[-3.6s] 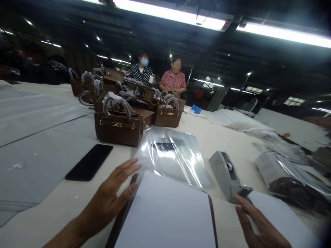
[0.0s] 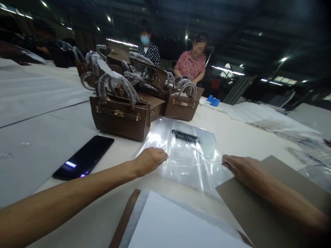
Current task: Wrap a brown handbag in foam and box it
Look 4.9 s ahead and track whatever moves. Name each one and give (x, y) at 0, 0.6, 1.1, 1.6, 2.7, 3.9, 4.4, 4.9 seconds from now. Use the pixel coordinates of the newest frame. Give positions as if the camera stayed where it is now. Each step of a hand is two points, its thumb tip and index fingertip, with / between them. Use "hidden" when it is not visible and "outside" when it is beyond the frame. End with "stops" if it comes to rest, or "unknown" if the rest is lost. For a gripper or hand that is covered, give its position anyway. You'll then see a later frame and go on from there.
brown cardboard sheet: (269, 207) (264, 201) (251, 201) (256, 203) (258, 230) (183, 154) (184, 152) (186, 149)
clear printed plastic bag: (181, 155) (183, 154) (181, 153) (183, 154) (183, 150) (184, 151) (186, 152) (188, 153)
left hand: (163, 158)/(164, 161) (174, 163)/(182, 166) (191, 173)/(200, 172) (169, 160)/(165, 162) (175, 174)/(186, 151) (171, 161)/(192, 166) unknown
right hand: (225, 165)/(227, 167) (218, 165)/(224, 167) (207, 167)/(215, 169) (217, 173)/(224, 177) (266, 196)/(245, 186) (201, 162)/(203, 154) unknown

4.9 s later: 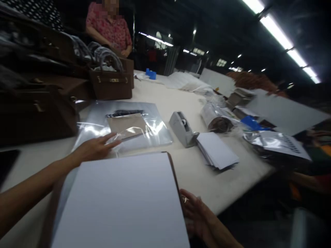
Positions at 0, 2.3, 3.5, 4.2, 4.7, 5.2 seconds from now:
brown cardboard sheet: (128, 126) (128, 126) (139, 127) (140, 124) (134, 127) (132, 119)
clear printed plastic bag: (124, 127) (118, 122) (124, 119) (127, 119) (125, 126) (117, 116)
left hand: (108, 147)/(118, 144) (107, 131)/(118, 124) (128, 139)/(127, 114) (81, 132)/(86, 131) (98, 134)/(102, 133) (72, 147)/(76, 131)
right hand: (197, 195)/(181, 191) (159, 125)/(162, 115) (146, 109)/(153, 120) (162, 128)/(161, 128) (164, 124)/(165, 123) (170, 138)/(168, 130)

